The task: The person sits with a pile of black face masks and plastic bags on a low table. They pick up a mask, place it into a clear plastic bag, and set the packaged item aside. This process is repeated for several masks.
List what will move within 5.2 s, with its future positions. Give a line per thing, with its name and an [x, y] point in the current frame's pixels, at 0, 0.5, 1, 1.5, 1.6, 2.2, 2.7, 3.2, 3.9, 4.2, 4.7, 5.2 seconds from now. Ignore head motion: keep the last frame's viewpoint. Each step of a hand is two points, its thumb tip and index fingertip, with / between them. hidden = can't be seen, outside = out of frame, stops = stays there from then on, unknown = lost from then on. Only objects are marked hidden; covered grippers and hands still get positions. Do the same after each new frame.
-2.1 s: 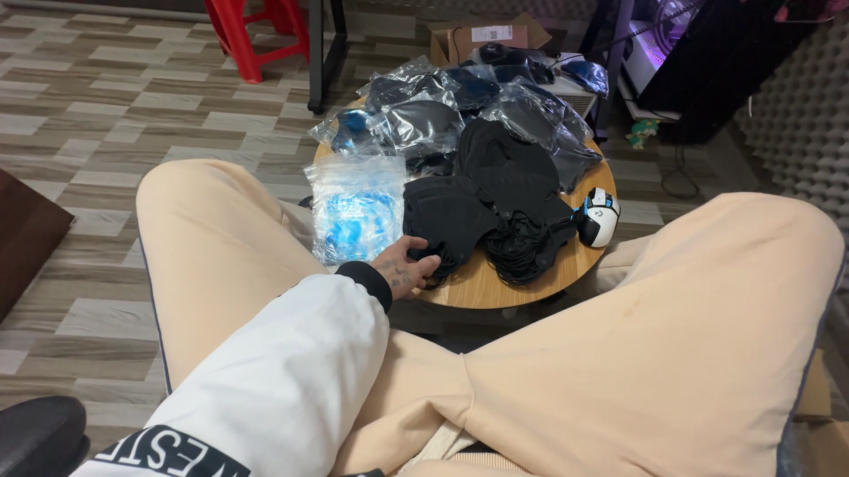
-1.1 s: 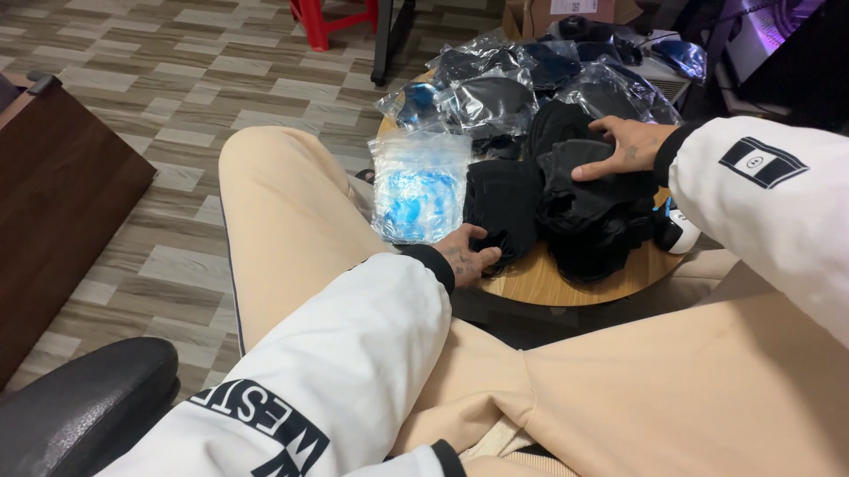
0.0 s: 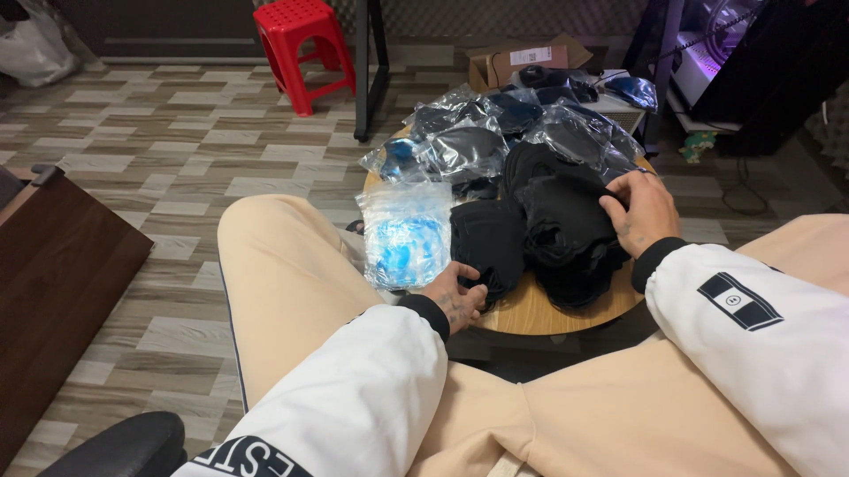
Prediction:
black face mask: [573, 208] [588, 206] [530, 281] [511, 274] [493, 274] [483, 272] [484, 274] [484, 274] [480, 268] [464, 263] hidden hidden
black face mask: hidden hidden [565, 206] [565, 206] [565, 206] [565, 206] [565, 206] [571, 208] [574, 224] [514, 280] [510, 264] [502, 290]
left hand: [485, 290]/[478, 282] [489, 270]/[482, 264] [515, 246]/[498, 253] [509, 246]/[488, 255] [500, 250]/[479, 258] [479, 249]/[463, 255] [479, 252]/[464, 258] [481, 250]/[465, 256] [462, 244]/[460, 248] [488, 243]/[478, 253] [483, 238]/[472, 252] [494, 242]/[486, 254]
right hand: [604, 200]/[613, 191] [642, 183]/[637, 179] [544, 256]/[533, 249] [557, 234]/[550, 227] [579, 229]/[571, 224] [590, 222]/[579, 220] [585, 230]/[576, 219] [612, 203]/[613, 192] [608, 202]/[601, 198] [529, 249]/[529, 242] [550, 238]/[552, 229] [522, 258]/[523, 250]

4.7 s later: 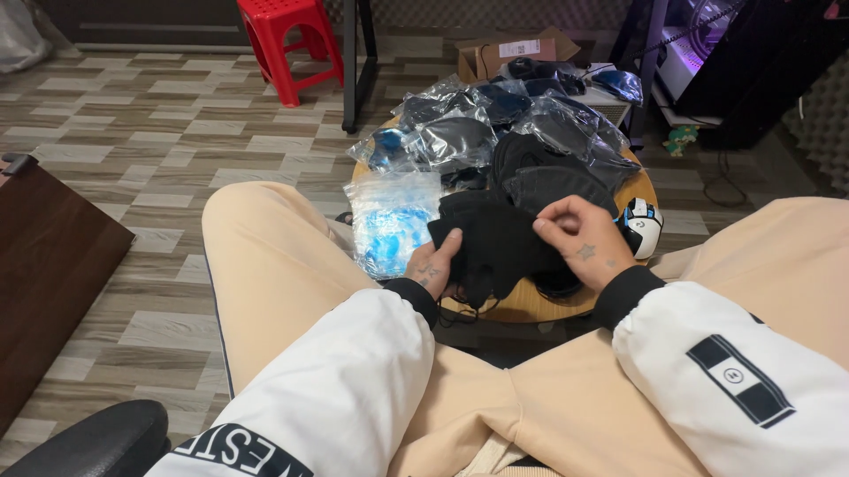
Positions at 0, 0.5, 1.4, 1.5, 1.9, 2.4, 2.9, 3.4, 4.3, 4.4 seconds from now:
black face mask: [500, 249] [492, 274] [502, 264] [502, 266] [504, 279] [490, 274] [474, 266] [474, 259] stops
black face mask: [557, 189] [557, 189] [557, 189] [557, 189] [557, 189] [557, 189] [557, 189] [557, 189] [577, 210] [564, 228]
left hand: [473, 226]/[461, 241] [483, 229]/[475, 243] [452, 210]/[469, 202] [462, 212]/[476, 208] [475, 219]/[492, 223] [485, 253]/[463, 259] [460, 242]/[443, 252] [466, 234]/[448, 244] [453, 233]/[439, 240] [454, 233]/[441, 241]
right hand: [539, 226]/[541, 218] [511, 246]/[512, 238] [526, 240]/[516, 244] [524, 240]/[514, 245] [518, 243]/[504, 254] [519, 241]/[509, 243] [558, 226]/[549, 223] [564, 228]/[559, 212] [617, 184]/[611, 177] [590, 196]/[583, 189]

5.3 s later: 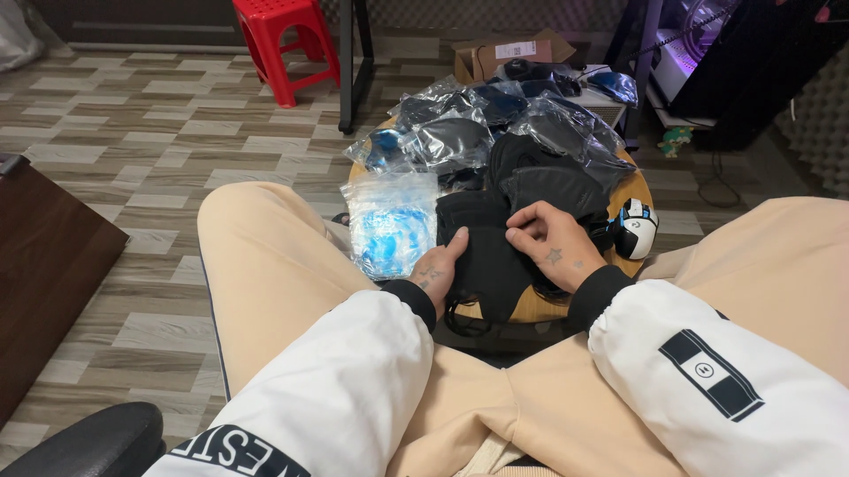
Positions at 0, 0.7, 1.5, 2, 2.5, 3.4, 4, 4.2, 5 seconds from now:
black face mask: [494, 269] [489, 262] [490, 269] [482, 265] [481, 264] [478, 263] [469, 254] [456, 250] hidden
black face mask: [557, 191] [557, 191] [557, 191] [557, 191] [557, 191] [562, 196] [559, 212] [508, 250] [495, 272]
left hand: [488, 218]/[464, 245] [456, 210]/[473, 207] [491, 238]/[478, 247] [465, 240]/[458, 248] [465, 238]/[456, 247] [463, 237]/[455, 246] [439, 235]/[432, 242] [469, 228]/[455, 237] [485, 221]/[462, 250]
right hand: [511, 233]/[511, 224] [511, 240]/[497, 244] [507, 235]/[501, 241] [551, 214]/[547, 211] [557, 227]/[555, 215] [599, 193]/[608, 166] [592, 197]/[590, 189] [544, 228]/[530, 226] [525, 258]/[530, 249]

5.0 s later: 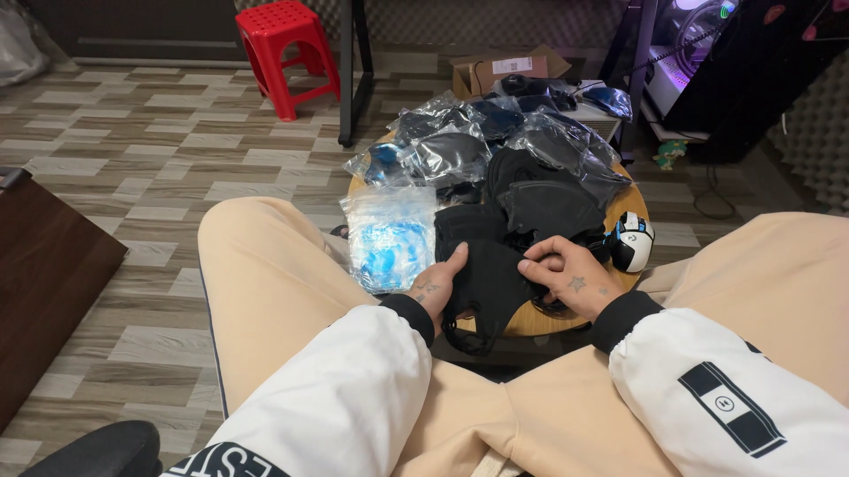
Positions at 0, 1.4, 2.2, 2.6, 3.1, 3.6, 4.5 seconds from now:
black face mask: [492, 284] [482, 281] [475, 272] [474, 272] [475, 272] [468, 268] hidden
black face mask: [553, 207] [553, 207] [553, 207] [553, 207] [551, 207] [574, 208] [492, 280]
left hand: [483, 233]/[460, 261] [472, 245]/[461, 260] [453, 244]/[441, 255] [457, 244]/[444, 255] [459, 244]/[446, 257] [450, 242]/[439, 253] [483, 220]/[473, 254]
right hand: [523, 269]/[528, 260] [521, 264]/[518, 267] [549, 219]/[547, 216] [553, 227]/[548, 220] [587, 200]/[585, 188] [616, 184]/[613, 178] [518, 256]/[521, 254]

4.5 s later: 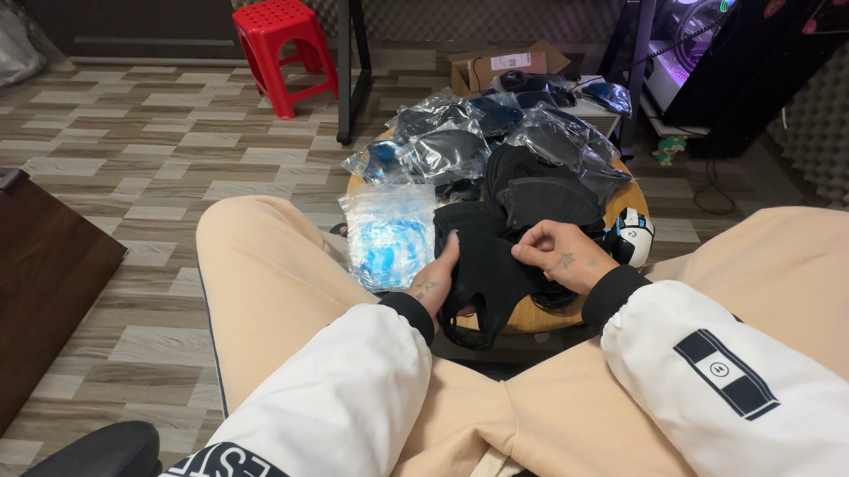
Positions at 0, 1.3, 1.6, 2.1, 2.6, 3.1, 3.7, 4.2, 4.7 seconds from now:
black face mask: [491, 278] [492, 281] [484, 275] [479, 271] [479, 272] [479, 273] [468, 266] hidden hidden
black face mask: [550, 201] [550, 201] [550, 201] [550, 201] [550, 201] [546, 208] [551, 218] [486, 273] [488, 275]
left hand: [482, 218]/[473, 251] [486, 241]/[479, 251] [466, 253]/[450, 261] [461, 250]/[454, 258] [460, 249]/[452, 257] [459, 251]/[452, 260] [441, 245]/[433, 254] [486, 243]/[474, 249] [484, 230]/[469, 252]
right hand: [518, 253]/[521, 251] [510, 250]/[503, 262] [516, 248]/[514, 253] [553, 205]/[550, 203] [558, 225]/[550, 219] [579, 200]/[582, 186] [583, 192]/[579, 188] [511, 245]/[515, 239] [511, 246]/[514, 244]

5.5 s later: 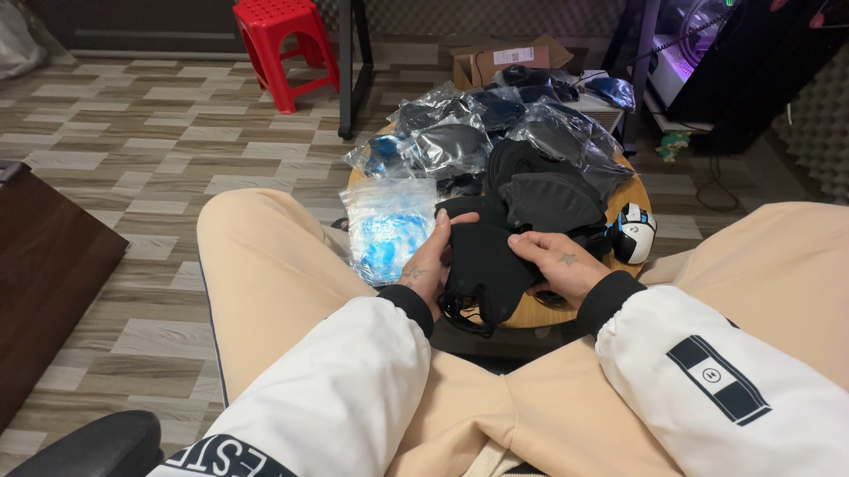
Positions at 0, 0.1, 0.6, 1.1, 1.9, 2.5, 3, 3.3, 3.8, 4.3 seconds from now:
black face mask: [488, 268] [488, 268] [482, 268] [480, 267] [479, 266] [464, 263] hidden hidden hidden hidden
black face mask: [553, 200] [553, 200] [553, 200] [553, 200] [556, 204] [531, 242] [491, 268] [493, 274] [488, 263] [491, 270]
left hand: [444, 211]/[476, 214] [456, 208]/[483, 215] [459, 239]/[450, 246] [461, 237]/[453, 247] [454, 238]/[446, 247] [455, 235]/[443, 244] [472, 230]/[469, 245] [483, 230]/[468, 249] [444, 215]/[470, 206] [468, 212]/[488, 225]
right hand: [508, 239]/[500, 255] [510, 237]/[502, 251] [539, 217]/[538, 213] [555, 224]/[549, 215] [594, 185]/[590, 180] [546, 218]/[537, 211] [516, 249]/[521, 240] [520, 248]/[521, 240] [519, 244]/[509, 251] [515, 248]/[507, 251]

